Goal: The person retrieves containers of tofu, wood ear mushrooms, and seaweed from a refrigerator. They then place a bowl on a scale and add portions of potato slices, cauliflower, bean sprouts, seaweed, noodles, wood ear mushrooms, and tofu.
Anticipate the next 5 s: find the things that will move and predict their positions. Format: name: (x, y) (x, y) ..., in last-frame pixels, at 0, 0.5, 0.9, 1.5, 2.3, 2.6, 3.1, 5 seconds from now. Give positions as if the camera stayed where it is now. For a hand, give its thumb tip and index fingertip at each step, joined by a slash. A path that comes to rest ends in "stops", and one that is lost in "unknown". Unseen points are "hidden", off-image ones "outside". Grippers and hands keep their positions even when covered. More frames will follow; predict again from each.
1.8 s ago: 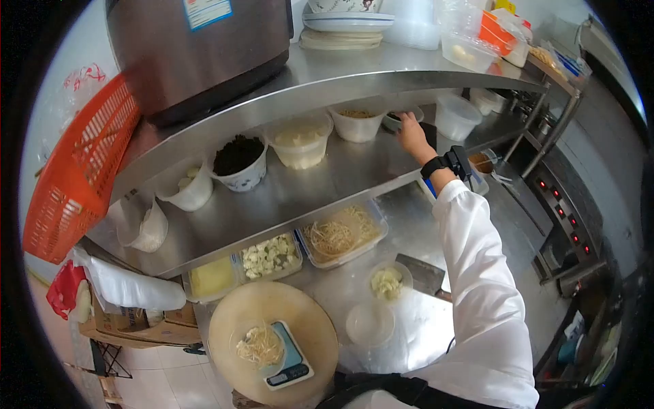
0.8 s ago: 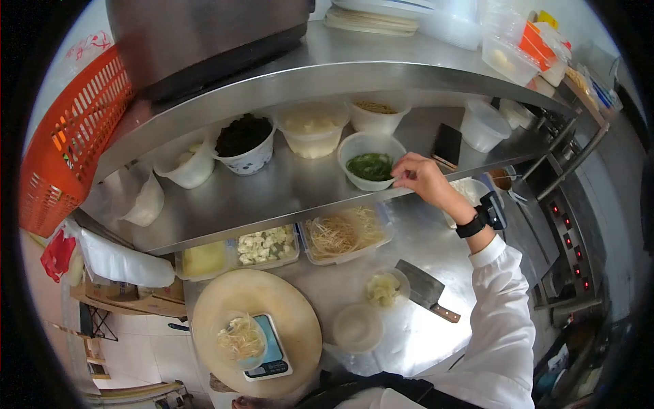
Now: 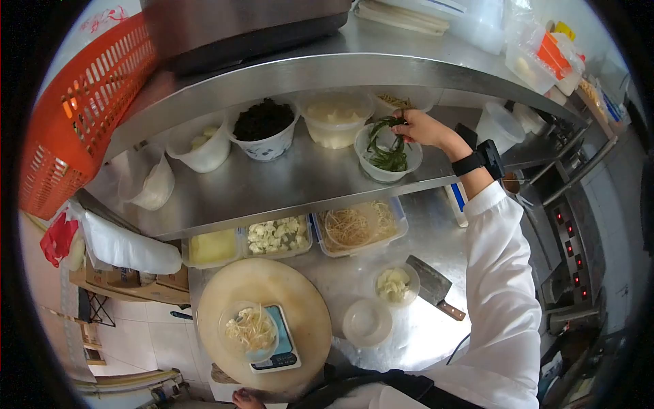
handful of green seaweed strips: (384, 141) (399, 112) (277, 261) (245, 324) stops
handful of pale noodles: hidden hidden hidden hidden hidden hidden (426, 92) (249, 331)
left hand: (246, 392)/(246, 392) (234, 391)/(221, 386) (227, 362)/(220, 353) (221, 365)/(215, 358) (216, 336)/(207, 323) (221, 334)/(222, 325) (192, 364)/(192, 355) (224, 357)/(216, 352)
right hand: (391, 133)/(390, 128) (400, 110)/(399, 109) (255, 285)/(258, 271) (342, 194)/(335, 186) (430, 78)/(429, 76) (444, 72)/(441, 69) (434, 95)/(426, 92) (333, 113)/(338, 107)

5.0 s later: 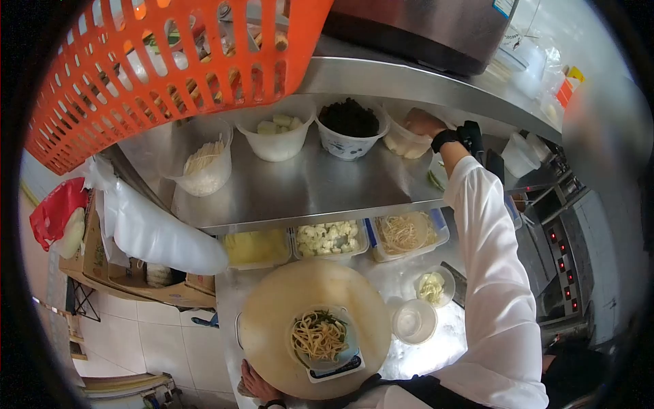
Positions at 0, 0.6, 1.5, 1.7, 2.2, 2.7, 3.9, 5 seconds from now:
white tofu pieces: hidden (402, 131) (347, 303) (331, 341) stops
black wood ear mushroom pieces: hidden hidden hidden hidden (345, 113) (366, 103) (318, 317) (318, 317)
left hand: (265, 369)/(253, 363) (264, 363)/(252, 355) (248, 362)/(241, 351) (251, 369)/(242, 356) stops
right hand: (407, 126)/(408, 122) (414, 111)/(406, 110) (328, 362)/(335, 348) (350, 311)/(351, 299) (347, 124)/(352, 110) (357, 102)/(361, 103) (346, 310)/(336, 302) (267, 138)/(271, 125)

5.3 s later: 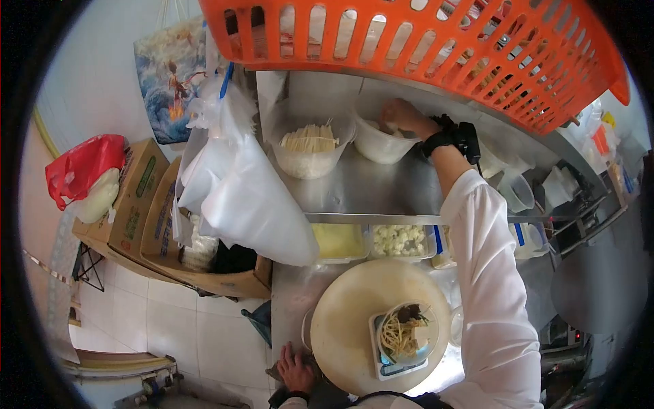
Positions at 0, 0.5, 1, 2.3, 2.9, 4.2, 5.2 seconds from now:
white melon slices: (391, 125) (454, 192) (450, 312) (407, 332) stops
bunch of enoki mushrooms: (310, 139) (310, 139) hidden (303, 137) (300, 118) hidden (420, 327)
right hand: (384, 126)/(384, 120) (477, 179)/(445, 174) (458, 309)/(445, 311) (326, 139)/(320, 129) (320, 125)/(327, 121) (356, 86)/(345, 81) (443, 332)/(436, 318)

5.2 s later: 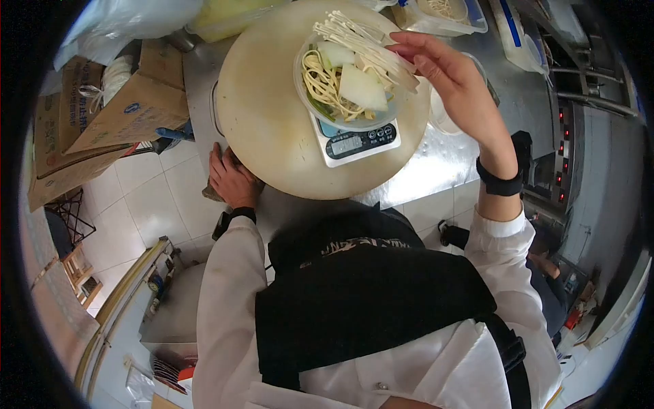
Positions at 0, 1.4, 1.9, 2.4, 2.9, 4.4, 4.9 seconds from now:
white melon slices: (356, 78) (356, 78) (308, 81) (314, 79) (319, 79) (344, 81) (344, 81)
bunch of enoki mushrooms: (368, 47) (404, 36) (367, 52) (369, 45) (366, 49) stops
cauliflower floret: hidden hidden hidden hidden outside (324, 95) (324, 95)
left hand: (238, 163)/(229, 147) (313, 128)/(307, 97) (317, 126)/(288, 111) (319, 114)/(288, 107) (305, 129)/(289, 110) (307, 161)/(309, 146) (303, 161)/(308, 147)
right hand: (416, 60)/(398, 36) (450, 56)/(440, 37) (447, 9)/(441, 3) outside outside (430, 62)/(429, 55) (440, 153)/(438, 150)

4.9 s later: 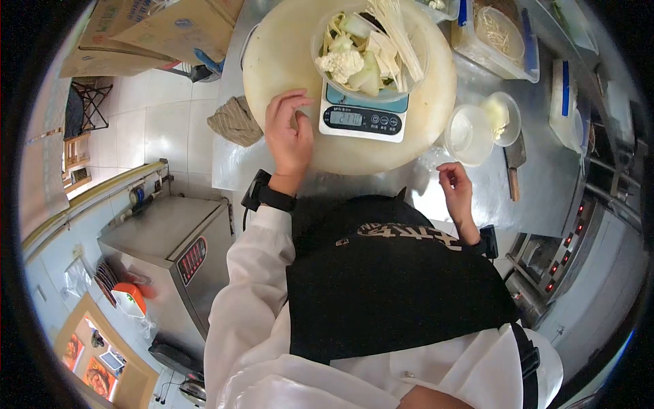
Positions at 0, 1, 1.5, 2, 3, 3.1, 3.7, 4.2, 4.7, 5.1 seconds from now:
clear bowl of mixed vegetables and noodles: (369, 53) (387, 67) (482, 190) (506, 175) stops
clear bowl of potato slices and cauliflower: (501, 119) (501, 119) (501, 119) (501, 119) (398, 68) (377, 72) (368, 73) stops
bunch of enoki mushrooms: (396, 35) (412, 51) (496, 194) (517, 178) stops
cauliflower floret: (341, 61) (347, 72) (474, 188) hidden hidden hidden hidden hidden hidden hidden
handful of bean sprouts: hidden hidden hidden hidden hidden hidden (494, 34) (480, 30) (501, 27) (518, 39)
left hand: (299, 115)/(307, 102) (307, 116)/(316, 102) (312, 119)/(323, 105) (317, 120)/(320, 99) (247, 142)/(231, 127) (247, 140)/(231, 125) (266, 151)/(251, 138) (272, 143)/(262, 134) (274, 147)/(257, 139) (270, 155)/(256, 142)
right hand: (442, 173)/(441, 169) (444, 84)/(442, 96) (496, 211)/(492, 214) (525, 155)/(526, 153) (462, 81)/(458, 74) (440, 78)/(437, 71) (501, 44)/(500, 24) (482, 37)/(480, 21) (506, 29)/(508, 18) (520, 32)/(521, 28)

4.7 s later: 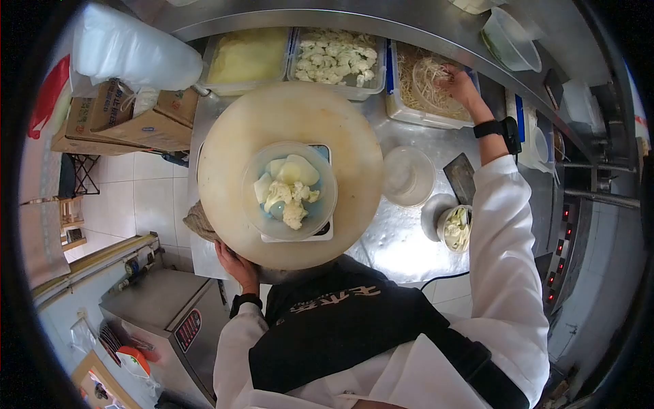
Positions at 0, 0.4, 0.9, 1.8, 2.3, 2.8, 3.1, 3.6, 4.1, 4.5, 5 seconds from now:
clear plastic seaweed tub: (510, 42) (510, 42) (510, 42) (510, 42) (510, 42) (511, 43) (500, 57) (249, 235) (215, 190) (217, 159) (207, 145)
handful of bean sprouts: (435, 78) (455, 83) (472, 87) (280, 177) (291, 187) (291, 187) (291, 187) (291, 187) (291, 187) (291, 187) hidden
small bunch of green seaweed strips: hidden hidden hidden hidden (565, 44) (513, 44) (506, 58) (225, 263) (187, 220) (214, 204) (251, 233)
left hand: (237, 247)/(223, 240) (236, 252)/(223, 242) (233, 247)/(219, 235) (213, 253)/(196, 233) (269, 230)/(279, 209) (284, 244)/(296, 232) (294, 239)/(293, 210) (211, 262)/(222, 218) (187, 220)/(192, 189) (199, 195)/(181, 164) (183, 185)/(175, 158)
right hand: (437, 82)/(439, 67) (454, 78)/(456, 71) (479, 86)/(475, 81) (291, 204)/(268, 175) (504, 30)/(496, 17) (528, 42)/(539, 36) (534, 62)/(529, 51) (253, 218)/(225, 194) (209, 213)/(189, 193) (243, 219)/(236, 207) (256, 210)/(248, 198)

